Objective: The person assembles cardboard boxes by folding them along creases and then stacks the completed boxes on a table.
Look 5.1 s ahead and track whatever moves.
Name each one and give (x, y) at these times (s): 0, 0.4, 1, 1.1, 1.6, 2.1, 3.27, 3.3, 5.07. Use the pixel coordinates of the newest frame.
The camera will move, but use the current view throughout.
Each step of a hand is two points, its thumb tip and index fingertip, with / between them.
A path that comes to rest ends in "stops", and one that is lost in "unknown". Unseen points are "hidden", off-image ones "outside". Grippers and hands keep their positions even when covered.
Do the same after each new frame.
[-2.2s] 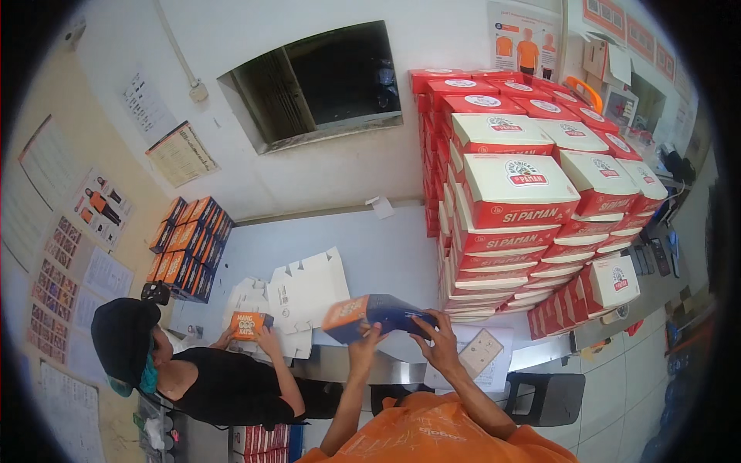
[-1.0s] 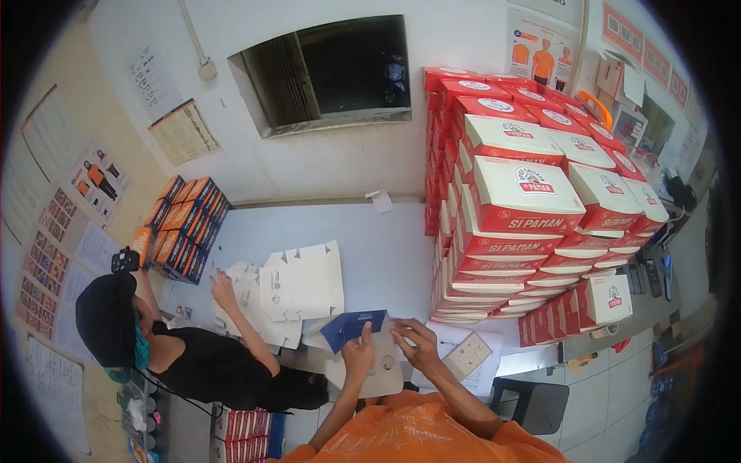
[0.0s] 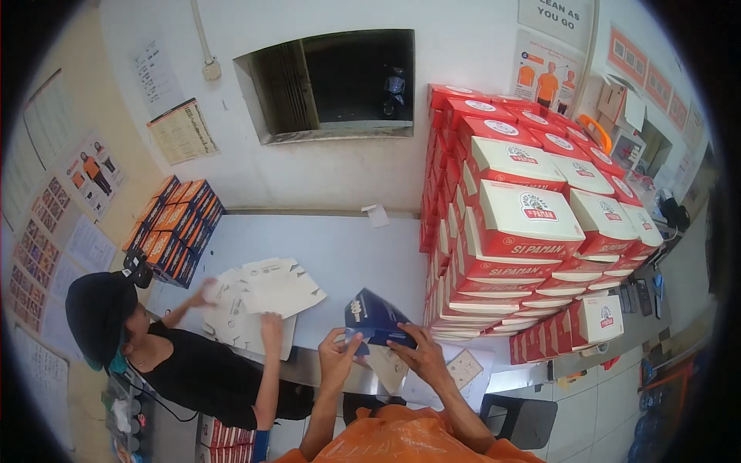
orange and navy Mang Katsu box: (380, 329) (381, 338) (341, 325) (346, 327) (382, 335) (390, 343) (369, 354) (369, 352) (182, 198)
left hand: (362, 333)/(362, 338) (377, 329)/(380, 330) (320, 335)/(321, 322) (331, 338)/(318, 325) (356, 348)/(348, 331) (373, 350)/(347, 328) (355, 342)/(338, 329) (354, 338)/(339, 325) (165, 207)/(170, 206)
right hand: (398, 353)/(391, 342) (392, 353)/(404, 334) (400, 342)/(406, 323) (401, 340)/(410, 317) (424, 331)/(432, 314) (425, 335)/(430, 317) (394, 344)/(393, 325) (393, 345)/(391, 328) (346, 296)/(349, 279)

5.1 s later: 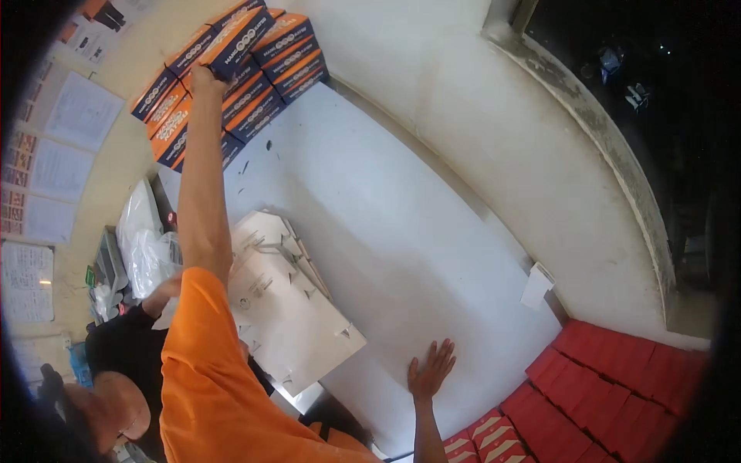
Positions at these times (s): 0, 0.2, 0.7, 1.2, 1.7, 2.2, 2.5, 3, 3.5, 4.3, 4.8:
orange and navy Mang Katsu box: (235, 43) (220, 34) (213, 37) (218, 37) (229, 27) stops
orange and navy Mang Katsu box: hidden hidden hidden hidden hidden hidden hidden (293, 343) (308, 341) outside (383, 451)
orange and navy Mang Katsu box blank: hidden hidden hidden hidden hidden hidden hidden hidden hidden outside (380, 444)
left hand: (191, 58)/(207, 53) (175, 37)/(181, 59) (234, 47)/(212, 28) (228, 46)/(221, 31) (215, 52)/(200, 33) (265, 62)/(239, 61) (392, 299)/(401, 283) (311, 326)/(294, 310) (307, 340)/(297, 332) outside outside
right hand: (417, 359)/(437, 341) (415, 363)/(436, 346) (417, 363)/(435, 346) (415, 361)/(435, 343) (415, 360)/(436, 343) (414, 358)/(434, 342) (416, 353)/(414, 345) (402, 457)/(401, 445) outside outside outside/(388, 455)

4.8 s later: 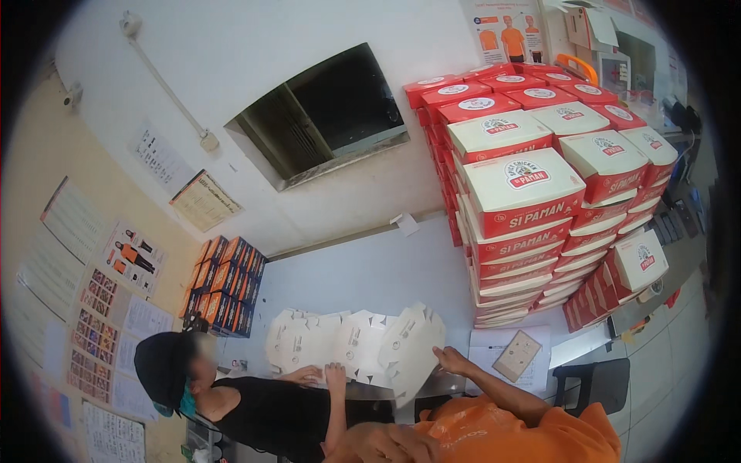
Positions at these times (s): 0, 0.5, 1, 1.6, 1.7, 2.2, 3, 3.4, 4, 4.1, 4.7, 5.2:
orange and navy Mang Katsu box: (412, 350) (404, 335) (373, 326) (380, 318) (380, 318) (395, 335) (393, 356) (406, 348) (406, 338) (401, 339) (438, 325) (391, 363)
orange and navy Mang Katsu box blank: (405, 347) (377, 347) stops
left hand: (349, 356)/(349, 342) (381, 347)/(402, 335) (398, 320)/(399, 316) (380, 323)/(377, 316) (385, 320)/(380, 317) (418, 322)/(413, 326) (393, 351)/(391, 347) (405, 318)/(402, 315) (411, 334)/(417, 328) (396, 336)/(397, 336) (429, 326)/(432, 323) (345, 359)/(342, 347)
right hand: (432, 348)/(434, 360) (459, 363)/(431, 346) (429, 345)/(419, 325) (425, 332)/(414, 315) (433, 329)/(423, 314) (428, 336)/(434, 308) (419, 366)/(412, 334) (439, 343)/(433, 333) (422, 349)/(421, 322) (417, 348)/(411, 327) (440, 350)/(449, 345) (403, 383)/(421, 347)

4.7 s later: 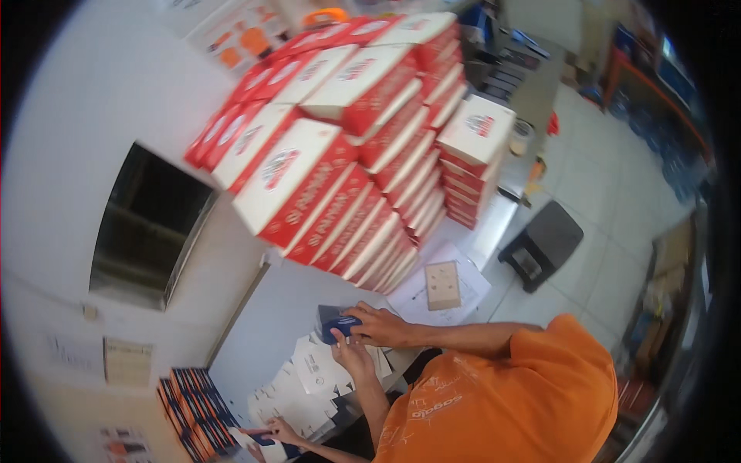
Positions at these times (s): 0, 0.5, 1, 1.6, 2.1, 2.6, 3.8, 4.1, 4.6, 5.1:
orange and navy Mang Katsu box: (340, 325) (323, 388) (308, 398) (318, 411) (308, 412) (325, 376) (359, 366) (364, 352) (353, 365) (281, 303)
left hand: (333, 332)/(337, 326) (299, 406)/(292, 398) (303, 403)/(311, 375) (337, 416)/(318, 404) (316, 422)/(299, 419) (341, 384)/(331, 371) (345, 389)/(338, 381) (354, 374)/(345, 371) (352, 373)/(333, 377) (277, 363)/(273, 363)
right hand: (360, 342)/(363, 334) (347, 394)/(333, 357) (341, 396)/(335, 362) (332, 387)/(330, 354) (344, 390)/(348, 366) (363, 369)/(349, 348) (375, 334)/(354, 313) (362, 330)/(351, 309) (352, 337)/(341, 330) (304, 311)/(307, 309)

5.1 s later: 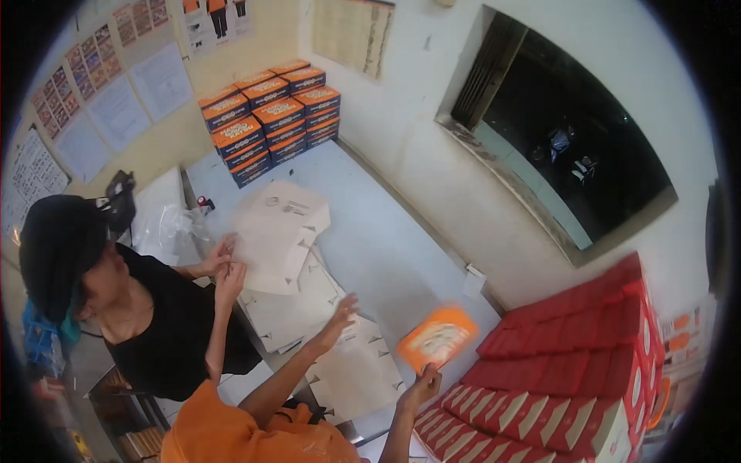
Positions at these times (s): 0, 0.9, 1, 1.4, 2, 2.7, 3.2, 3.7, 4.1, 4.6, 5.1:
orange and navy Mang Katsu box: (438, 339) (319, 89) (322, 91) (322, 91) (322, 91) (322, 91) (322, 91) (322, 91) (322, 91) (322, 91) hidden
orange and navy Mang Katsu box blank: (354, 370) (354, 370) (354, 370) (354, 370) (350, 369) (352, 403) (402, 456) (392, 453) (366, 454) (378, 458) (370, 456)
left hand: (356, 317)/(354, 296) (318, 95)/(292, 95) (326, 105)/(303, 107) (388, 332)/(384, 311) (363, 413)/(369, 392) (354, 431)/(361, 422) (390, 418)/(395, 408) (413, 435)/(409, 436) (406, 431)/(401, 430) (404, 430)/(399, 431) (372, 429)/(375, 418)
right hand: (420, 364)/(422, 367) (389, 307)/(390, 303) (378, 314)/(387, 309) (353, 400)/(376, 389) (368, 421)/(375, 408) (375, 433)/(388, 423) (405, 462)/(417, 459) (419, 453)/(439, 441) (422, 452)/(420, 436) (414, 460)/(415, 447) (367, 442)/(374, 433)

